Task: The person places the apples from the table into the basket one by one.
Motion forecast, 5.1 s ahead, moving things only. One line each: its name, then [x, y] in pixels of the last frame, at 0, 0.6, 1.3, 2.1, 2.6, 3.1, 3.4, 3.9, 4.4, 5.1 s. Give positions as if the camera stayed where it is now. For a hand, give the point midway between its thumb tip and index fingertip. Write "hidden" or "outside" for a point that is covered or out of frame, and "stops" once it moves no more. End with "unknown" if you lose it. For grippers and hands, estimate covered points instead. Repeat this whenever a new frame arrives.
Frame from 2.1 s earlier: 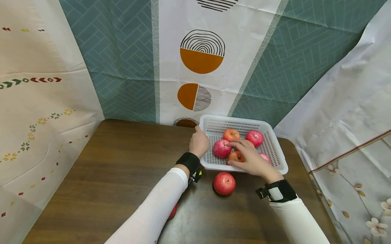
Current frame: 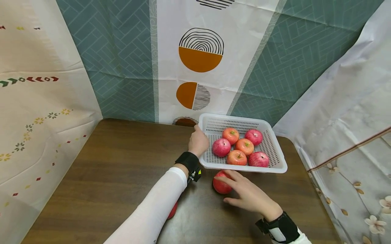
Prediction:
red apple: [223, 183] [223, 183] [223, 187] [223, 190] [223, 192] [223, 189] [224, 187] [225, 181] [223, 157] [214, 153]
right hand: [218, 190] [216, 187] [217, 191] [218, 194] [217, 195] [215, 192] [216, 192] [217, 183] [216, 158] [208, 152]

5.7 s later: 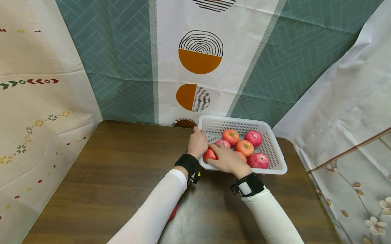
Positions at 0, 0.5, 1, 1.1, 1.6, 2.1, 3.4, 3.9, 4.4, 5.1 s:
left hand: [199, 130] [198, 130] [198, 130] [198, 130] [199, 130] [199, 130] [193, 126] [187, 186] [180, 214] [175, 216]
right hand: [204, 153] [205, 154] [207, 153] [209, 153] [249, 133] [275, 143] stops

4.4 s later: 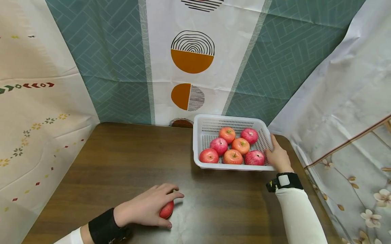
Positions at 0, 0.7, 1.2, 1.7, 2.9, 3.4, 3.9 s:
red apple: [162, 206] [161, 207] [163, 206] [166, 200] [203, 135] [210, 126] hidden
left hand: [176, 211] [171, 214] [169, 213] [171, 205] [208, 139] [214, 129] unknown

